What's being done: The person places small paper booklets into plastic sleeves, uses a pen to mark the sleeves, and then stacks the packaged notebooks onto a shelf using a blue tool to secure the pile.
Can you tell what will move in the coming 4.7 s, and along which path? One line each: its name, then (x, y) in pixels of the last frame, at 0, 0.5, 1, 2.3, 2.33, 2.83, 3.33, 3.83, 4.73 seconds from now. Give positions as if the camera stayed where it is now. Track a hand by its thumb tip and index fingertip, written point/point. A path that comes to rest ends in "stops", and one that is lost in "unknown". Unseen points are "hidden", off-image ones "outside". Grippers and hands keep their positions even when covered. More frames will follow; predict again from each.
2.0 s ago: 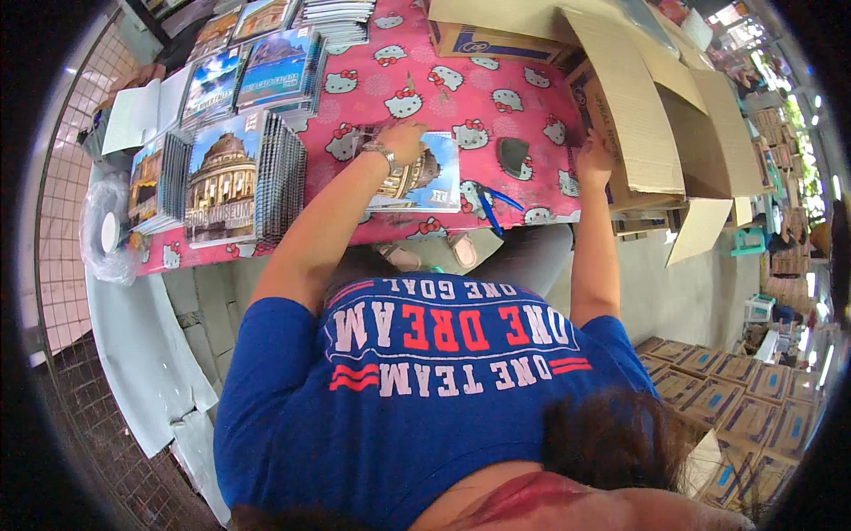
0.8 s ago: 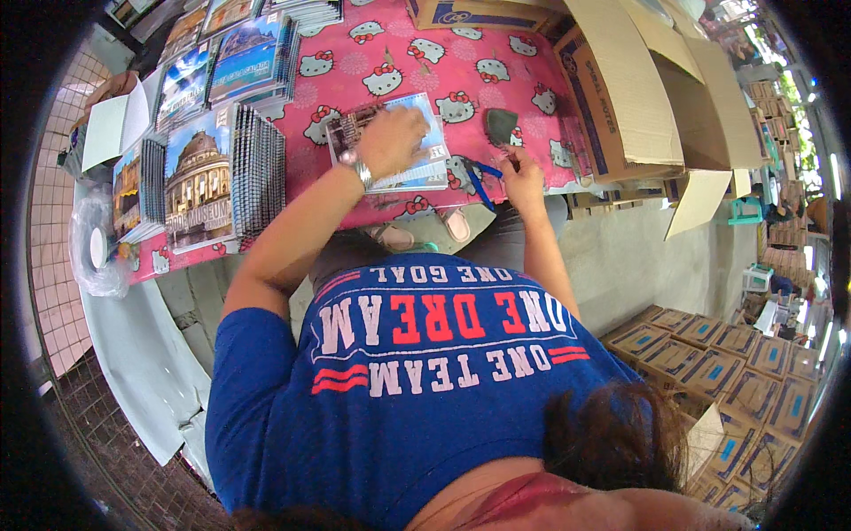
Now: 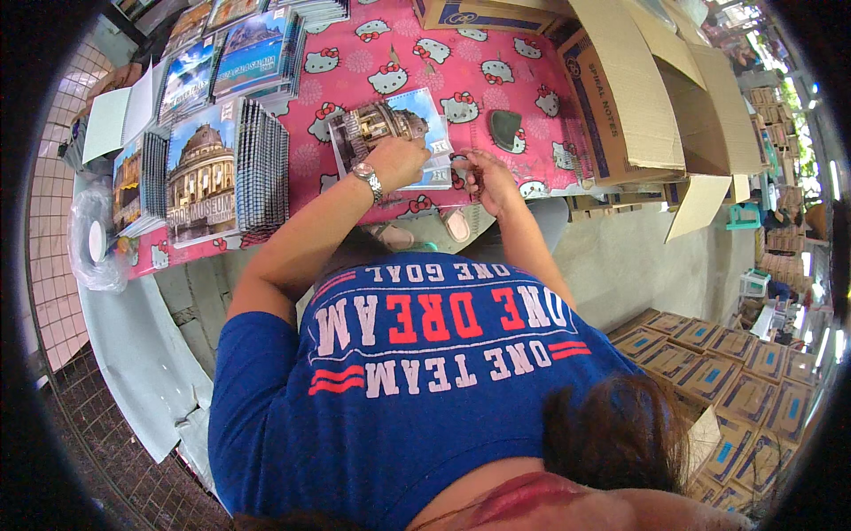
museum-cover notebook: (390, 138) (388, 136) (397, 126) (380, 122) (380, 117) (375, 115) (376, 124) (375, 127) (386, 125)
left hand: (417, 172)/(418, 161) (411, 156)/(415, 140) (408, 100)/(400, 63) (418, 119)/(431, 101) (419, 119)/(433, 101) (421, 118)/(428, 106) (430, 135)/(432, 121) (434, 139)/(434, 127) (417, 134)/(426, 117)
right hand: (472, 154)/(462, 150) (449, 173)/(451, 156) (447, 139)/(444, 142) (426, 142)/(447, 108) (430, 138)/(447, 109) (430, 141)/(453, 107) (472, 139)/(465, 126) (476, 144)/(458, 127) (492, 124)/(516, 118)

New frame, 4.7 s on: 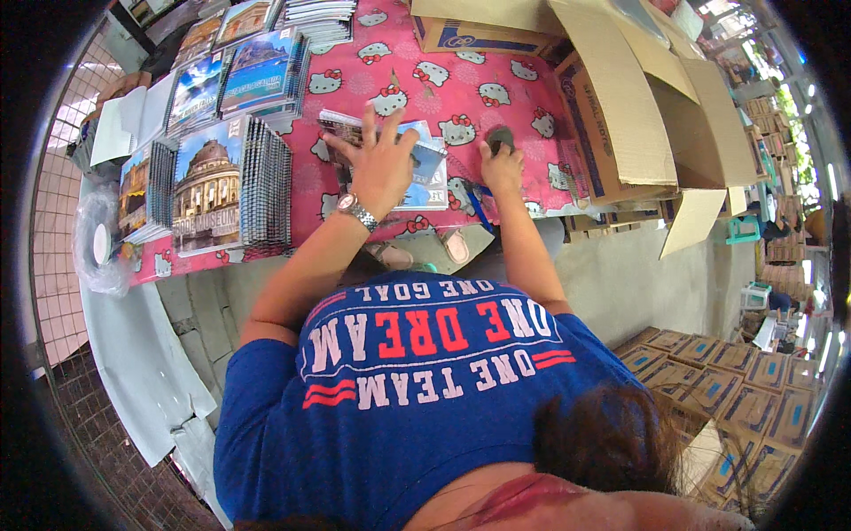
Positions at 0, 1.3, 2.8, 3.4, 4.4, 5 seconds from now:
museum-cover notebook: (380, 149) (406, 163) (409, 158) (412, 159) (421, 172) (426, 171)
dark green rubber pad: (499, 138) (447, 166) (500, 110) (489, 97) (444, 158) (435, 143)
left hand: (410, 157)/(419, 140) (431, 188)/(422, 161) (418, 167)/(408, 144) (413, 173)/(405, 153) (411, 177)/(411, 156) (400, 163)/(396, 140)
right hand: (484, 145)/(508, 138) (463, 174)/(441, 157) (428, 161)/(440, 148) (468, 90)/(474, 85) (471, 170)/(441, 147) (442, 161)/(423, 140)

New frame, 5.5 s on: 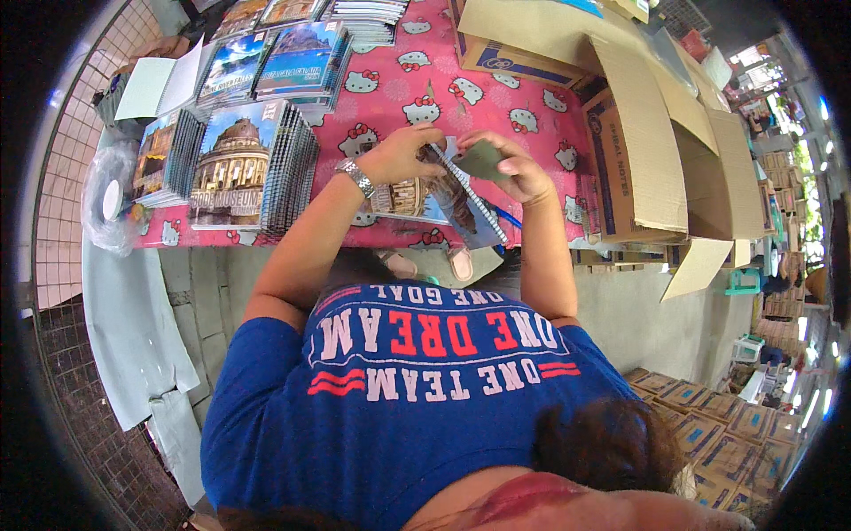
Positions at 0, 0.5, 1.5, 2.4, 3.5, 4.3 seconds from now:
museum-cover notebook: (461, 194) (469, 173) (455, 147) (459, 152) (253, 169) (238, 166)
dark green rubber pad: (481, 161) (501, 150) hidden (499, 161) stops
blue-handled pliers: (504, 218) (504, 218) (504, 218) (444, 181) (510, 220) (510, 220)
left hand: (438, 174)/(439, 148) (429, 156)/(425, 140) (414, 144)/(406, 131) (417, 150)/(412, 142) (262, 116)/(260, 89) (231, 151)/(221, 124)
right hand: (481, 169)/(460, 148) (492, 148)/(496, 138) (431, 156)/(427, 137) (431, 193)/(447, 159) (548, 176)/(557, 172) (598, 177)/(602, 170)

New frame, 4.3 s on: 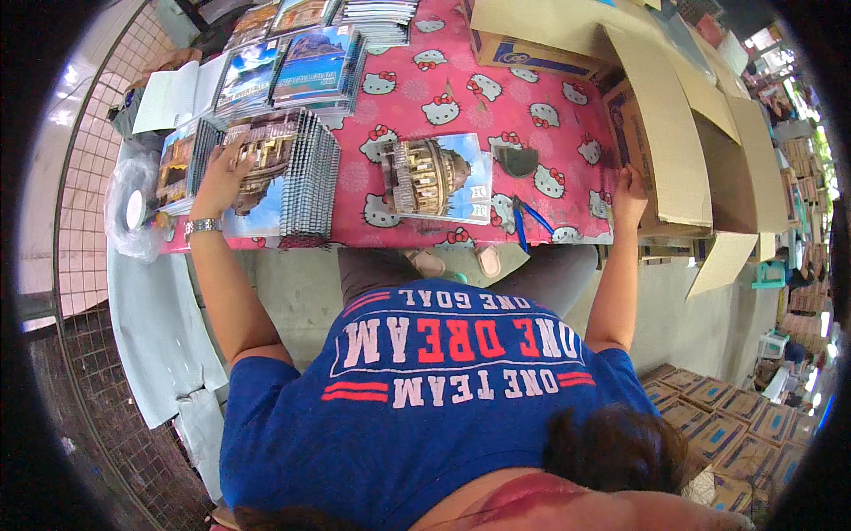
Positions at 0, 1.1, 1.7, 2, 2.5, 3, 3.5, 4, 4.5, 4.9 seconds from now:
museum-cover notebook: (439, 177) (433, 164) (442, 150) (442, 147) (440, 152) (439, 164) (441, 162) (445, 164) (447, 167) (470, 182)
dark green rubber pad: (516, 159) (516, 159) (516, 159) (516, 159) (516, 159) (516, 159) (516, 159) (516, 159) (520, 181) (519, 199)
left hand: (253, 158)/(241, 132) (468, 181)/(476, 162) (465, 166)/(482, 153) (464, 168)/(481, 153) (472, 171)/(473, 153) (480, 188)/(476, 167) (472, 189)/(467, 167) (472, 193)/(466, 174) (461, 196)/(458, 170) (476, 210)/(473, 187)
right hand: (621, 171)/(625, 164) (489, 194)/(498, 164) (513, 172)/(512, 154) (509, 173)/(510, 157) (498, 184)/(500, 173) (502, 193)/(500, 178) (498, 198)/(497, 178) (500, 183)/(493, 173) (520, 182)/(497, 166) (527, 197)/(499, 191)

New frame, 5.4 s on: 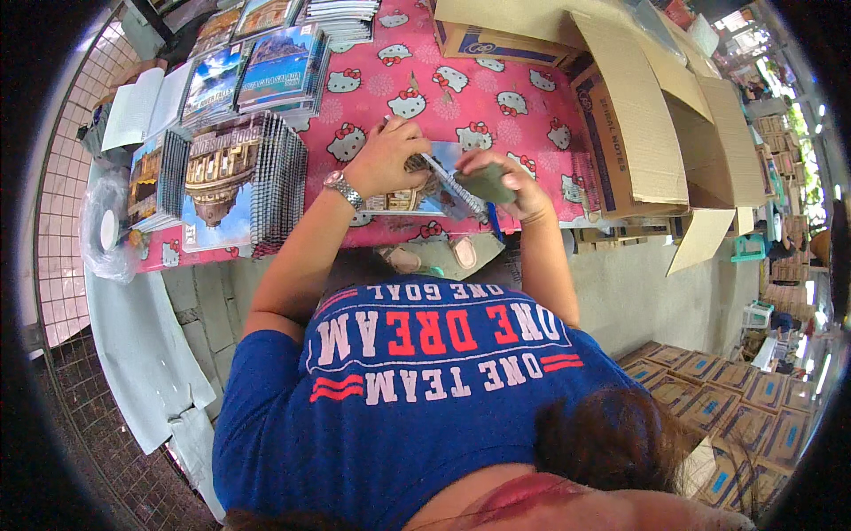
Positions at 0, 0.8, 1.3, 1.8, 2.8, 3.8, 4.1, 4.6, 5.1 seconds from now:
dark green rubber pad: (487, 183) (510, 141) (505, 148) (500, 165) (488, 163) (461, 166) (454, 170) (448, 150) (487, 144)
left hand: (419, 177)/(422, 156) (433, 176)/(427, 153) (430, 179)/(425, 158) (435, 183)/(432, 162) (427, 189)/(419, 166) (430, 190)/(429, 164) (428, 187)/(428, 163) (411, 166)/(414, 146) (406, 151)/(404, 141)
right hand: (478, 184)/(458, 171) (476, 160)/(481, 155) (453, 184)/(465, 173) (495, 177)/(494, 143) (487, 178)/(475, 158) (467, 184)/(451, 163) (471, 181)/(449, 162) (459, 163)/(436, 146) (487, 155)/(499, 134)

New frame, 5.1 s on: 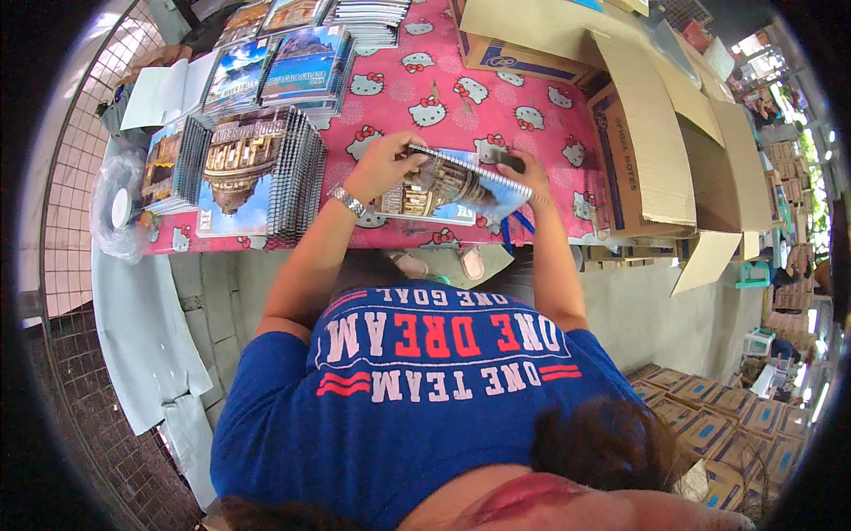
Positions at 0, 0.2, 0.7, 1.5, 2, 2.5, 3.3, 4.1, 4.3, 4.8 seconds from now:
museum-cover notebook: (465, 182) (447, 168) (455, 166) (448, 153) (226, 179) (240, 169) stops
blue-handled pliers: (512, 224) (504, 214) (442, 195) (435, 211) (504, 222) (511, 217) stops
left hand: (423, 160)/(422, 150) (412, 160)/(407, 159) (414, 162)/(410, 156) (401, 171)/(407, 153) (181, 212)/(172, 203) (206, 183)/(194, 172) (434, 160)/(432, 147) (428, 156)/(424, 146) stops
right hand: (500, 168)/(513, 148) (498, 211)/(522, 190) (441, 202)/(451, 171) (431, 201)/(421, 184) (518, 203)/(526, 191) (591, 185)/(596, 178) (542, 201)/(542, 190) (465, 206)/(460, 194) (468, 203)/(466, 192) (470, 196)/(473, 186)

